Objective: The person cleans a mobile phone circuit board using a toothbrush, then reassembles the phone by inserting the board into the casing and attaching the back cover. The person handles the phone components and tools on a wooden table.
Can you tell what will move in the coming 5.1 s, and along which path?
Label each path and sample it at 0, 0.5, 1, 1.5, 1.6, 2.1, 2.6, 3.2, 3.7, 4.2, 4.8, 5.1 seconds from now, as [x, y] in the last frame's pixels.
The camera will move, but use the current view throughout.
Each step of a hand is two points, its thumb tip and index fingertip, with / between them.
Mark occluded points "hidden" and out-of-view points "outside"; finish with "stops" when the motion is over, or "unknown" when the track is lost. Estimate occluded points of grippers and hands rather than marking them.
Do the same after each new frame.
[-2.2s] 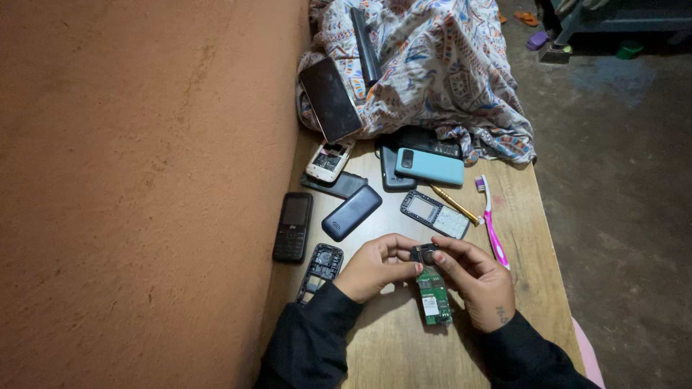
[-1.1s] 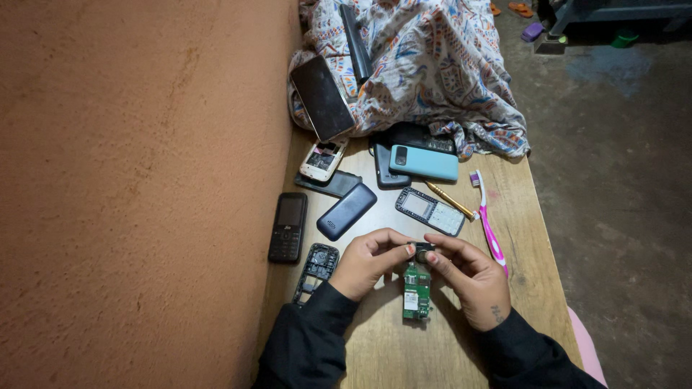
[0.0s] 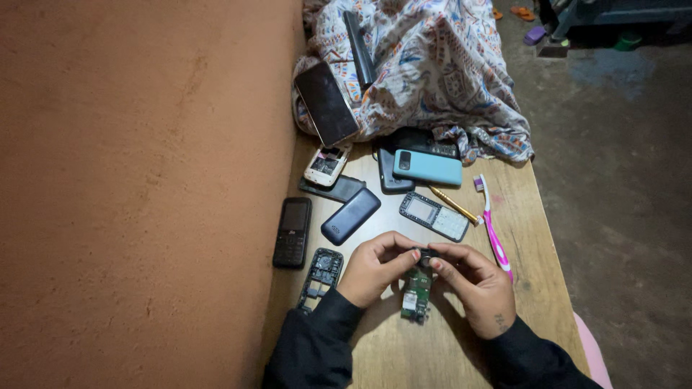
green phone circuit board: [418, 287] [434, 302] [437, 309] [429, 262] [428, 264] [447, 265] [443, 265] [424, 275] [428, 274] [427, 274] [424, 278] [425, 282]
left hand: [413, 254]/[417, 253] [414, 260]/[413, 261] [421, 271]/[418, 266] [407, 250]/[403, 245] [409, 249]/[405, 243] [413, 273]/[420, 261] [421, 270]/[410, 260] [408, 252]/[421, 243] [405, 246]/[420, 235] [402, 247]/[417, 235] [399, 253]/[410, 234] [399, 257]/[413, 241]
right hand: [439, 264]/[433, 249] [434, 267]/[427, 253] [434, 265]/[430, 261] [425, 271]/[422, 258] [425, 273]/[425, 262] [462, 273]/[454, 256] [447, 268]/[451, 255] [437, 267]/[432, 262] [441, 262]/[431, 252] [440, 262]/[428, 252] [435, 268]/[427, 254] [436, 267]/[427, 254]

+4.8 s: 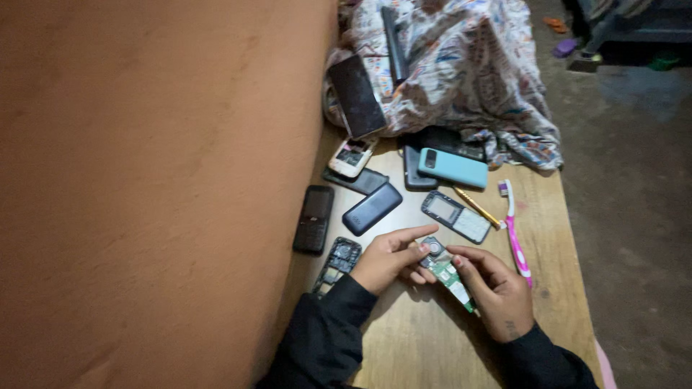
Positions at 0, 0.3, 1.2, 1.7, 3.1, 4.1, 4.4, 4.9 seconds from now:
green phone circuit board: [447, 273] [447, 276] [453, 278] [454, 273] [454, 256] [456, 256] [460, 250] [480, 263]
black phone inner casing: [336, 269] [336, 269] [334, 267] [343, 257] [468, 333] [467, 310] stops
left hand: [424, 246]/[436, 230] [424, 250]/[438, 236] [432, 253]/[440, 237] [434, 251]/[441, 234] [423, 239]/[423, 219] [427, 238]/[435, 226] [433, 240]/[439, 222] [434, 266]/[458, 262]
right hand: [459, 264]/[451, 250] [461, 263]/[452, 250] [312, 326]/[321, 308] [311, 301]/[320, 281] [505, 370]/[499, 347] [495, 263]/[481, 251] [498, 265]/[489, 245] [511, 273]/[511, 257]

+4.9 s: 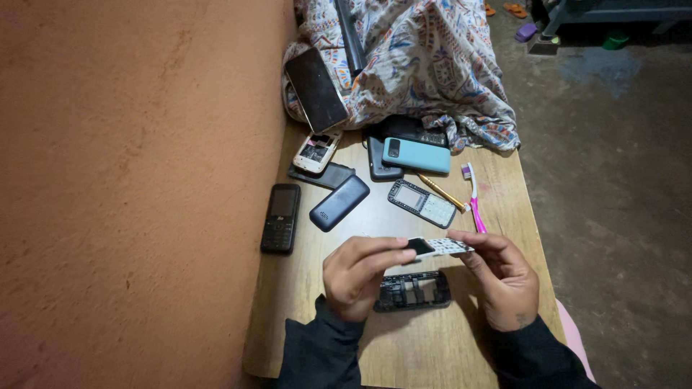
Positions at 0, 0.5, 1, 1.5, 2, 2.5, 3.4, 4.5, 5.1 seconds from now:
green phone circuit board: [436, 247] [444, 253] [445, 253] [433, 255] [432, 265] [440, 266] [433, 247] [422, 274] [425, 269]
left hand: [389, 255]/[408, 248] [418, 283]/[426, 275] [417, 281]/[422, 275] [381, 249]/[394, 239] [393, 263]/[396, 259] [399, 269]/[407, 265] [398, 246]/[398, 227] [398, 249]/[406, 229] [399, 243]/[414, 241]
right hand: [469, 254]/[468, 239] [474, 250]/[472, 235] [474, 253]/[478, 235] [467, 268]/[465, 259] [469, 276]/[474, 269] [476, 278]/[476, 266] [458, 262]/[463, 245] [436, 269]/[426, 270] [441, 265]/[432, 263]

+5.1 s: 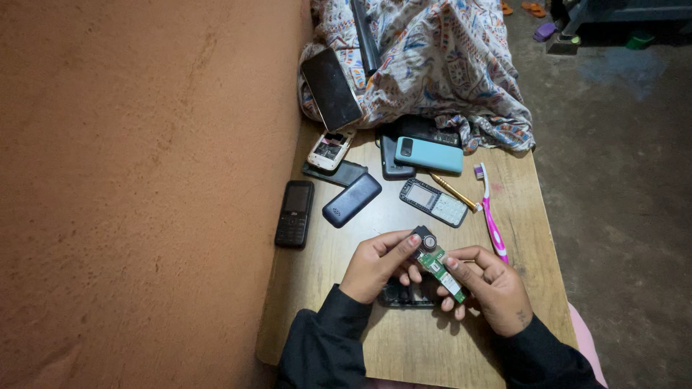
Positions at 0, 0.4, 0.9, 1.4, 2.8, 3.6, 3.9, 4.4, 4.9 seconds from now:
green phone circuit board: [438, 266] [434, 265] [425, 257] [413, 240] [415, 232] stops
pink and white toothbrush: [489, 215] [489, 215] [495, 218] [505, 236] [456, 284] [468, 278] [471, 277] [455, 283] [477, 279]
left hand: [413, 240]/[427, 238] [407, 237]/[418, 244] [398, 232]/[410, 243] [385, 224]/[399, 232] [387, 228]/[390, 230] stops
right hand: [454, 263]/[445, 261] [463, 260]/[449, 255] [498, 248]/[511, 230] [526, 287]/[525, 257] [470, 320]/[480, 300] [486, 318]/[483, 297] [483, 320]/[488, 296] [473, 321]/[471, 302] [491, 324]/[492, 300]

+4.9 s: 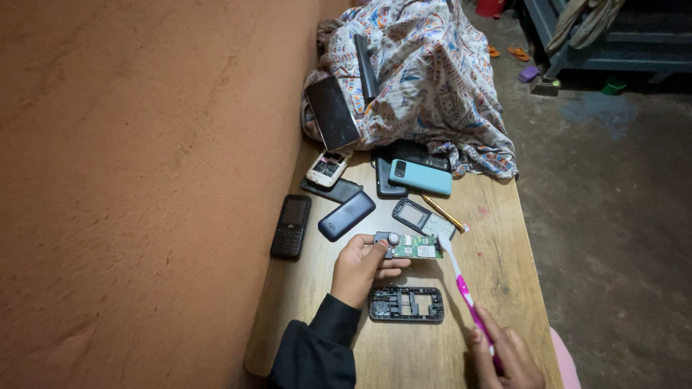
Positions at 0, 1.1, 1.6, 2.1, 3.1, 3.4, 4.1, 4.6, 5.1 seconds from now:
green phone circuit board: [409, 246] [410, 247] [416, 252] [421, 256] stops
pink and white toothbrush: [465, 291] [456, 309] [459, 301] [448, 298] [442, 305] [442, 301] [473, 290] [488, 271] [475, 283]
left hand: [382, 240]/[385, 242] [383, 241]/[387, 243] [388, 244]/[391, 246] [393, 247]/[396, 249] [396, 246]/[398, 249] [394, 245]/[396, 248] [392, 243]/[394, 246] [395, 244]/[396, 243] [395, 245]/[398, 242]
right hand: [478, 334]/[479, 311] [470, 352]/[465, 343] [472, 353]/[463, 332] [469, 341]/[461, 323] [461, 346]/[455, 328] [461, 346]/[454, 324] [490, 336]/[484, 319] [497, 317]/[486, 299] [479, 320]/[479, 301]

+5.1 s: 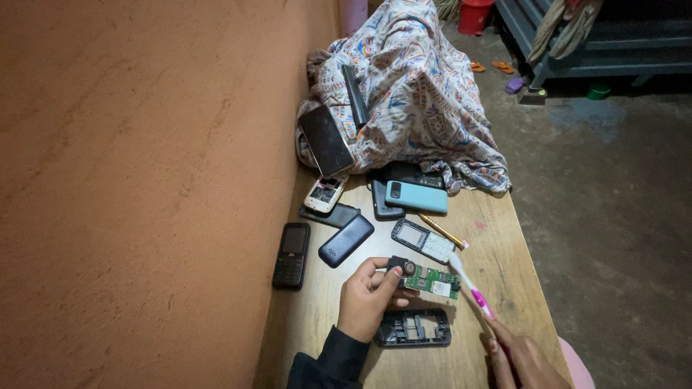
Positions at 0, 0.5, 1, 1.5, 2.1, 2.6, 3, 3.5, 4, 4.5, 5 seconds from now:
green phone circuit board: [425, 279] [428, 288] [436, 312] [439, 317] [444, 325] [444, 325] [448, 312] [440, 310] [440, 311] [442, 303] [438, 297]
pink and white toothbrush: [480, 301] [467, 317] stops
left hand: [397, 269]/[400, 265] [398, 271]/[404, 268] [409, 282]/[416, 272] [414, 283]/[426, 276] [421, 288]/[432, 282] [422, 288]/[430, 280] [424, 292]/[428, 290] [421, 287]/[425, 289] [419, 283]/[425, 289] [429, 296]/[433, 290] [429, 302]/[432, 282]
right hand: [488, 340]/[486, 320] [482, 331]/[481, 314] [441, 283]/[423, 276] [438, 298]/[429, 278] [443, 294]/[433, 276] [441, 291]/[434, 279] [455, 282]/[450, 271] [452, 286]/[446, 267] [452, 282]/[442, 268] [461, 278]/[454, 271] [461, 278]/[459, 267]

